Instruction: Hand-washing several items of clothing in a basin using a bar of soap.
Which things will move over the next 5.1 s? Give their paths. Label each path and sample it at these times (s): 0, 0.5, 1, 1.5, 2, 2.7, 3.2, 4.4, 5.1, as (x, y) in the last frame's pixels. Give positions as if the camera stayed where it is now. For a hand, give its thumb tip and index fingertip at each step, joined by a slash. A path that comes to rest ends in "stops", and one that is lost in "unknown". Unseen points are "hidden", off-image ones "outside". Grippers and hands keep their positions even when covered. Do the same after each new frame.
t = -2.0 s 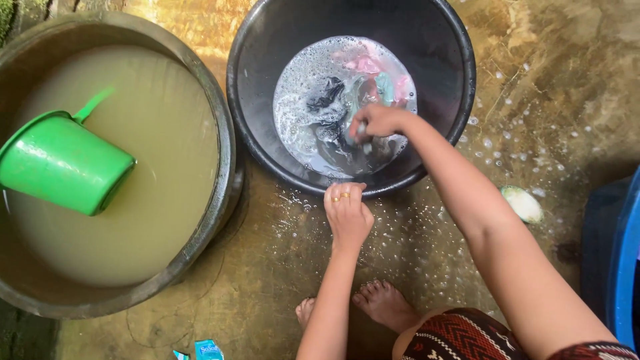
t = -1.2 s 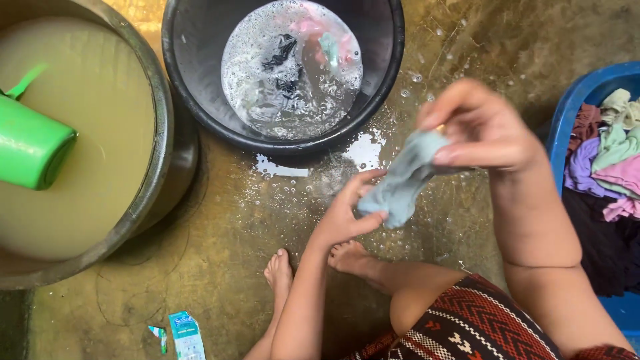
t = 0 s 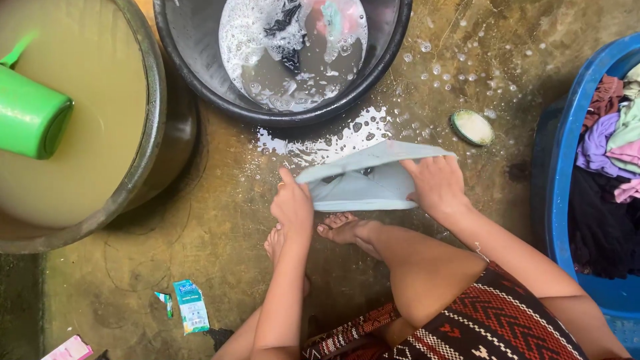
light blue tank top: (365, 175) (359, 159) (364, 152) (390, 157) (346, 162) (380, 152) (378, 152) (389, 156) (401, 159)
oval green and white scrub brush: (472, 127) (472, 127) (472, 127) (472, 127) (472, 127) (465, 140) (427, 170) (410, 166) (359, 188)
left hand: (304, 180)/(285, 174) (285, 196)/(283, 177) (290, 189)/(282, 172) (303, 190)/(294, 176) (273, 245)/(277, 225) (346, 186)/(344, 178) (309, 180)/(307, 175) (344, 208)/(323, 163) (346, 209)/(325, 164)
right hand: (409, 199)/(400, 156) (435, 144)/(428, 141) (464, 133)/(439, 107) (500, 133)/(480, 114) (430, 77)/(424, 67) (454, 146)/(477, 126) (413, 174)/(432, 151) (402, 172)/(404, 150) (360, 195)/(352, 173)

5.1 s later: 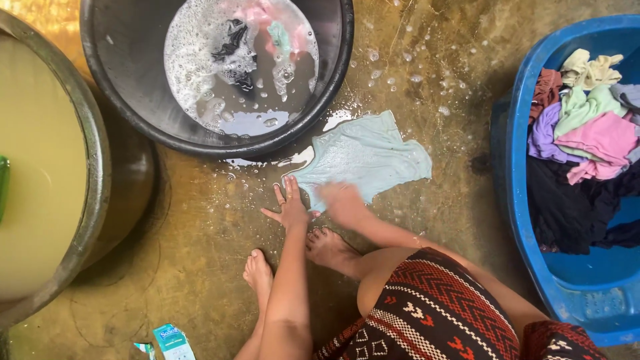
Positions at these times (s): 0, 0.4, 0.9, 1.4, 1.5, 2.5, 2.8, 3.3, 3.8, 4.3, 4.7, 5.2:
light blue tank top: (365, 160) (353, 163) (352, 163) (356, 162) (352, 160) (367, 165) (357, 165) (358, 113) (378, 149) (377, 150) (363, 161) (354, 169)
oval green and white scrub brush: (330, 194) (390, 148) (388, 135) (408, 123) (376, 132) (419, 102) (416, 111) (477, 81) (342, 197) (344, 174) (397, 135) (391, 125)
left hand: (321, 218)/(292, 177) (322, 220)/(289, 179) (321, 220)/(288, 180) (320, 218)/(288, 180) (319, 218)/(288, 179) (321, 219)/(288, 182) (294, 187)/(289, 175) (294, 189)/(289, 185) (324, 221)/(324, 220) (314, 221)/(311, 222) (304, 223)/(299, 223) (295, 223)/(291, 230)
right hand: (331, 202)/(320, 181) (380, 160)/(377, 135) (380, 149)/(376, 125) (390, 132)/(383, 112) (366, 145)/(361, 135) (410, 108)/(400, 90) (409, 126)/(404, 120) (453, 98)/(454, 90) (351, 206)/(333, 195) (347, 181)/(341, 176) (392, 146)/(382, 127) (383, 137)/(376, 118)

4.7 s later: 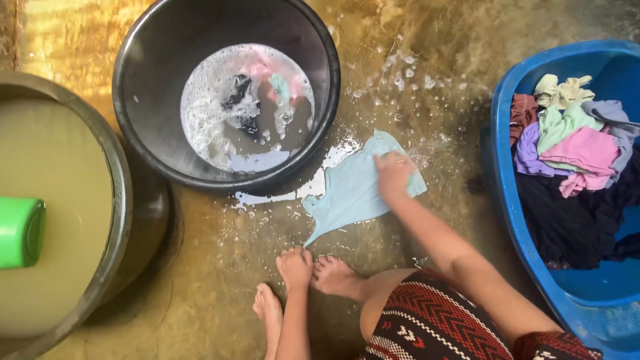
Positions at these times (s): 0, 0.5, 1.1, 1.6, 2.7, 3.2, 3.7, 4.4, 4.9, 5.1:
light blue tank top: (360, 186) (353, 194) (357, 188) (330, 210) (407, 168) (556, 128) stops
pink camisole: (268, 73) (268, 73) (268, 73) (268, 73) (268, 73) (268, 73) (268, 73) (276, 84) (260, 101) (299, 158)
oval green and white scrub brush: (390, 160) (383, 152) (420, 134) (421, 148) stops
left hand: (306, 249)/(302, 249) (298, 249)/(295, 256) (293, 246)/(288, 253) (328, 227)/(326, 223) (352, 221)/(353, 202) (296, 201)/(300, 193) (260, 174)/(257, 177) (258, 173)/(255, 178) (274, 159)/(263, 150) (299, 170)/(273, 147)
right hand: (387, 171)/(377, 153) (378, 162)/(370, 146) (414, 155)/(410, 125) (341, 225)/(335, 220) (423, 147)/(422, 145) (500, 103)/(521, 86) (278, 99)/(279, 90) (294, 134)/(297, 129) (257, 81)/(263, 84) (289, 156)/(289, 157)

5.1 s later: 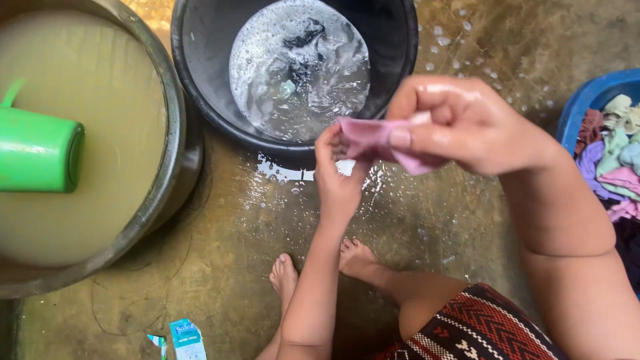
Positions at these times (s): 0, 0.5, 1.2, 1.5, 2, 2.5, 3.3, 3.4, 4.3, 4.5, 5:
pink camisole: (385, 140) (382, 206) (384, 209) (384, 212) (379, 192) (390, 176) (398, 177) (396, 175) (391, 178) (390, 182) (391, 183)
oval green and white scrub brush: (468, 153) (468, 153) (468, 153) (468, 153) (468, 153) (468, 153) hidden hidden (457, 165) (434, 194) (444, 172)
left hand: (368, 153)/(342, 125) (333, 200)/(348, 195) (341, 208)/(353, 204) (368, 202)/(389, 195) (329, 197)/(329, 191) (333, 196)/(339, 178) (314, 201)/(321, 191) (309, 209)/(312, 198) (341, 206)/(334, 188) (346, 216)/(335, 176) (364, 237)/(335, 188)
right hand: (403, 134)/(396, 136) (405, 199)/(404, 187) (415, 190)/(405, 189) (385, 213)/(384, 201) (421, 189)/(420, 181) (436, 167)/(429, 156) (468, 141)/(457, 133) (455, 132)/(451, 129) (444, 174)/(463, 155) (417, 197)/(432, 175) (426, 184)/(429, 160)

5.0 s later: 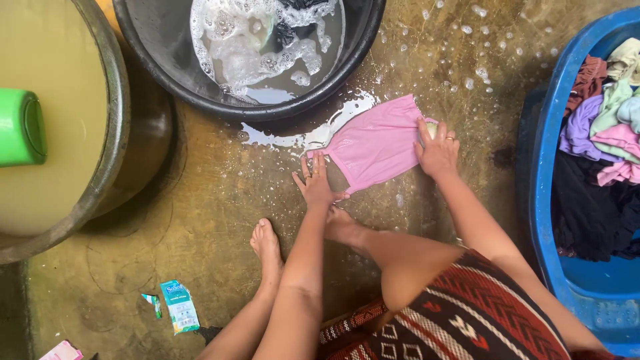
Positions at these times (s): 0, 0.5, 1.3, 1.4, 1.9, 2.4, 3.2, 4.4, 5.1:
pink camisole: (375, 145) (386, 142) (397, 142) (399, 140) (401, 141) (401, 138) (400, 144) (403, 148) (391, 146)
oval green and white scrub brush: (430, 131) (434, 136) (345, 174) (383, 148) (378, 150) (370, 134) (371, 121) (351, 165) (458, 124)
right hand: (414, 145)/(418, 119) (423, 146)/(421, 126) (357, 168)/(362, 153) (370, 144)/(380, 142) (369, 149)/(375, 141) (362, 140)/(368, 128) (374, 130)/(368, 123) (344, 171)/(352, 158) (447, 132)/(449, 107)

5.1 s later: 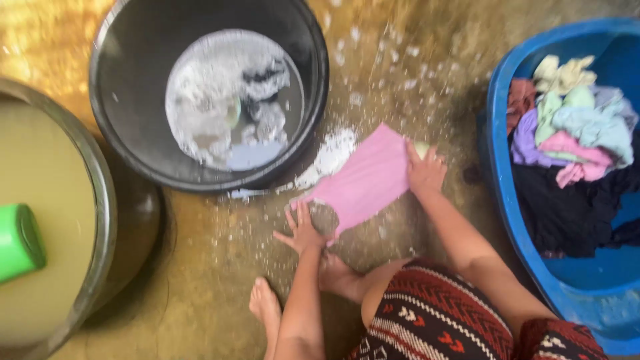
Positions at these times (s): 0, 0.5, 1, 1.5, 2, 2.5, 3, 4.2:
pink camisole: (365, 180) (367, 178) (374, 189) (369, 135) (369, 169) (368, 171) (368, 177) (357, 182)
oval green and white scrub brush: (421, 151) (428, 159) (399, 135) (450, 134) (366, 193) (352, 194) (344, 209) (403, 146)
left hand: (337, 239)/(301, 201) (339, 234)/(303, 196) (313, 214)/(307, 209) (325, 222)/(321, 213) (325, 239)/(319, 242) (314, 238)/(308, 244) (310, 241)/(305, 251) (308, 243)/(303, 253)
right hand: (411, 160)/(408, 138) (417, 171)/(415, 151) (392, 146)/(385, 143) (430, 143)/(433, 133) (360, 202)/(361, 198) (347, 200)/(351, 184) (344, 225)/(337, 211) (392, 153)/(384, 132)

